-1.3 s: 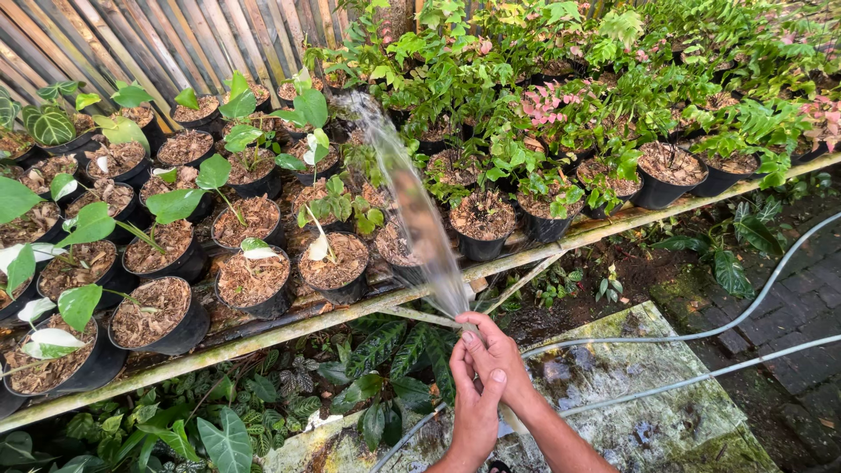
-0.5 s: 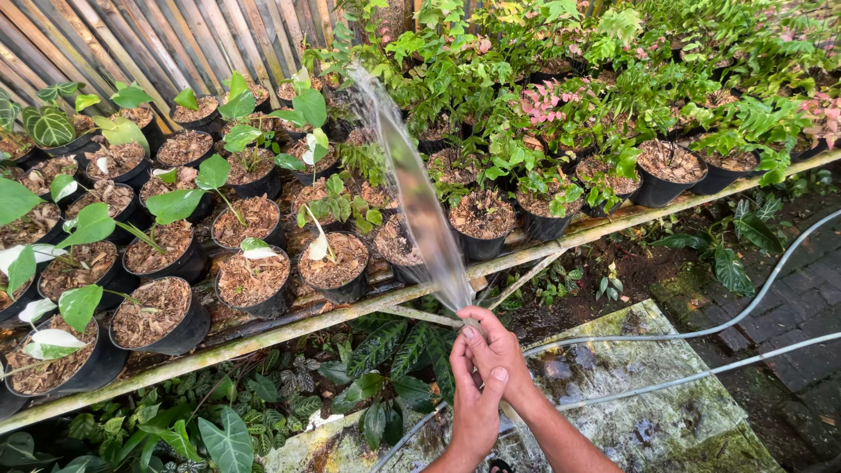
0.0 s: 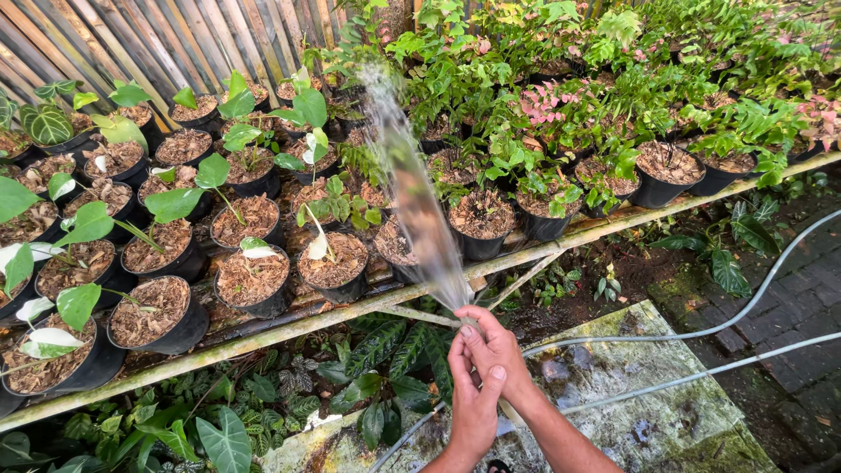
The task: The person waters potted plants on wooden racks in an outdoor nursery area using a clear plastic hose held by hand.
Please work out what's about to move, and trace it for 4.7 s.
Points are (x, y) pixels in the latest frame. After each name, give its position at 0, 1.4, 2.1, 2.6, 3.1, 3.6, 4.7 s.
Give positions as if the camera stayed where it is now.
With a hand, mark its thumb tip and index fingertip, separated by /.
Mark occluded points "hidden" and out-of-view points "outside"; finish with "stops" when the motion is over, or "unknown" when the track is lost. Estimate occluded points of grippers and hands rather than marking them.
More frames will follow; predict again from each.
clear plastic garden hose: (510, 411) (506, 418) (510, 422) (511, 426) (511, 430) (508, 425) (508, 423)

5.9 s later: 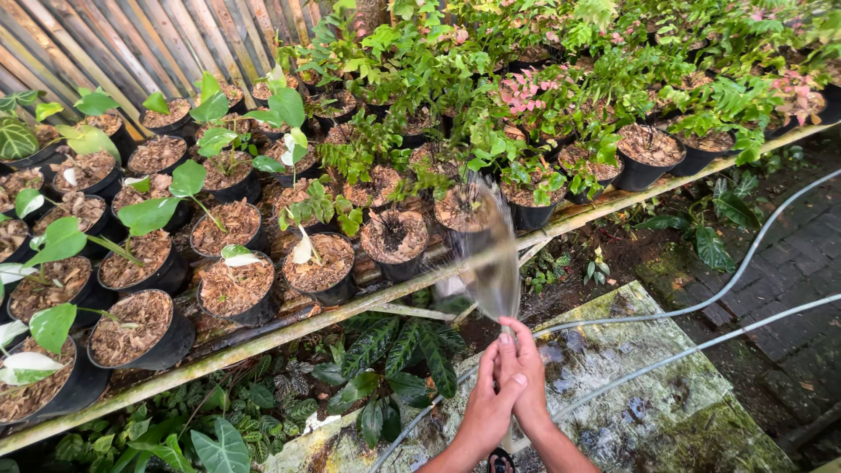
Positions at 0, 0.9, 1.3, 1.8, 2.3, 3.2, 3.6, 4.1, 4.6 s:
clear plastic garden hose: (514, 423) (514, 449) (543, 432) (643, 366) (714, 365) outside outside outside outside
left hand: (519, 378)/(499, 342) (510, 388)/(488, 355) (567, 392)/(550, 348) (662, 402)/(638, 353) (731, 411)/(709, 354) outside outside outside outside
right hand: (503, 338)/(502, 322) (486, 352)/(481, 337) (550, 345)/(551, 329) (639, 352)/(640, 334) (707, 355)/(706, 338) outside outside outside outside

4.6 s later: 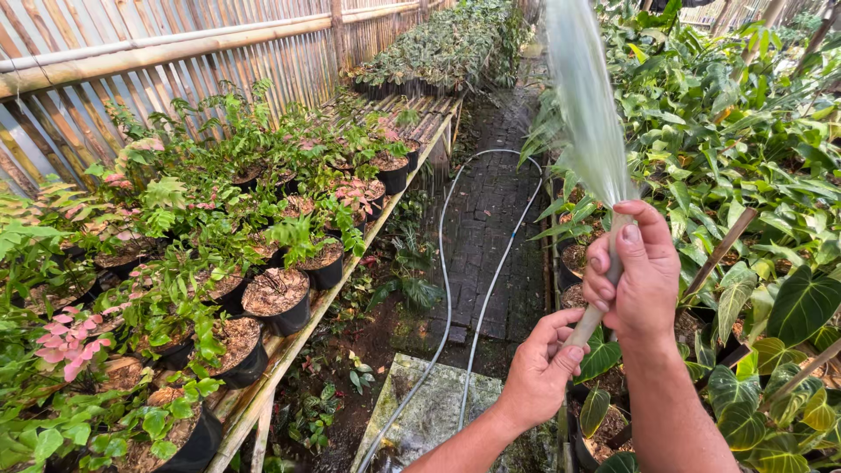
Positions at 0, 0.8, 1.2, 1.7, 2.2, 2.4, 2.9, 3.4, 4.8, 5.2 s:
clear plastic garden hose: (586, 323) (589, 325) (592, 327) (591, 328) (589, 328) (589, 327) (590, 328) (590, 327) (530, 427) outside
left hand: (581, 347)/(583, 315) (583, 349)/(585, 316) (585, 351)/(586, 318) (584, 353)/(584, 317) (582, 350)/(582, 317) (583, 351)/(582, 317) (584, 351)/(583, 317) (584, 350)/(583, 316) (528, 444)/(535, 402) outside
right hand: (631, 227)/(623, 208) (636, 229)/(628, 209) (637, 230)/(631, 211) (638, 233)/(630, 213) (640, 231)/(631, 211) (640, 232)/(632, 211) (641, 233)/(633, 211) (641, 232)/(633, 211) (600, 340)/(593, 304) outside/(543, 424)

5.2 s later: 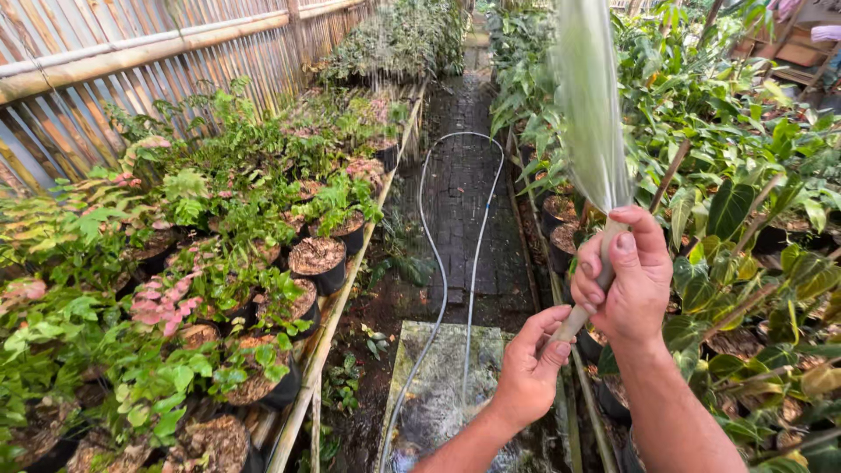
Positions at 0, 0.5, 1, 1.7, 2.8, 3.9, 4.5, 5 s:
clear plastic garden hose: (574, 319) (617, 361) (689, 406) (706, 434) outside outside outside outside
left hand: (569, 340)/(567, 310) (610, 382)/(606, 346) (676, 425)/(663, 385) (696, 452)/(680, 407) outside outside outside outside
right hand: (627, 238)/(620, 216) (683, 272)/(675, 247) (763, 311)/(749, 285) (788, 332)/(774, 305) outside outside unknown

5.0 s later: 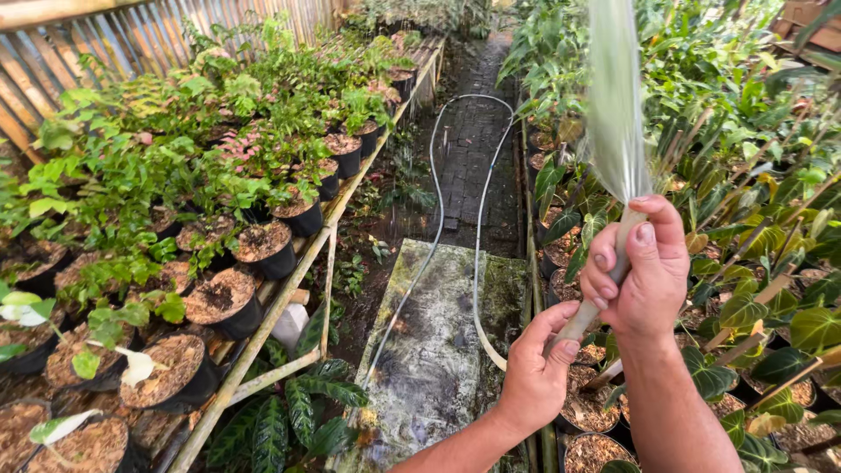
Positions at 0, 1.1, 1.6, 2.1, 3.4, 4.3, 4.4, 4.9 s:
clear plastic garden hose: (581, 319) (578, 341) (574, 348) (571, 348) outside outside outside outside
left hand: (577, 338)/(576, 307) (572, 360)/(573, 326) (570, 366)/(570, 332) (566, 368)/(567, 332) outside outside outside outside
right hand: (647, 225)/(639, 206) (645, 246)/(638, 223) (640, 256)/(632, 230) (638, 255)/(628, 229) outside/(663, 471) outside outside outside

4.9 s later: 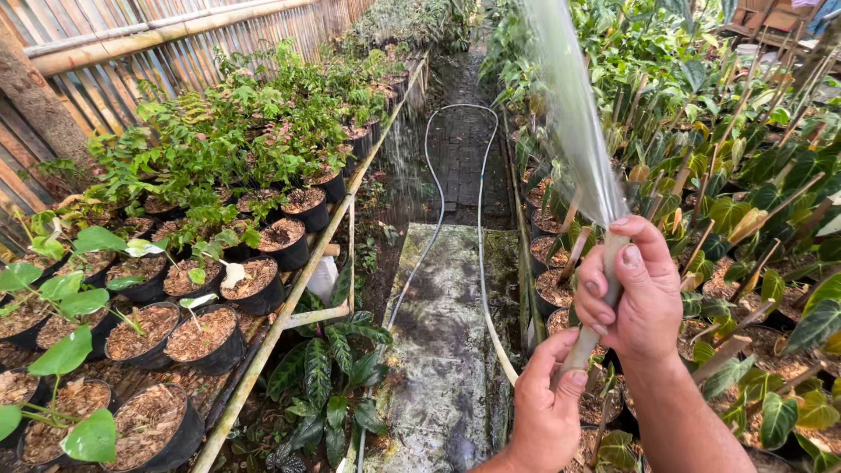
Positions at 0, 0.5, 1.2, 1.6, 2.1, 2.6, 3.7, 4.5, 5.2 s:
clear plastic garden hose: (583, 347) (554, 455) outside outside outside outside outside outside outside
left hand: (584, 367)/(578, 336) (558, 471)/(553, 426) outside outside outside outside outside outside outside/(591, 462)
right hand: (632, 251)/(622, 228) (622, 347)/(610, 316) (660, 457)/(646, 422) (717, 460)/(699, 425) (724, 463)/(707, 431) (735, 461)/(716, 427) (723, 450)/(706, 417) (688, 403)/(673, 374) (659, 388)/(640, 356)

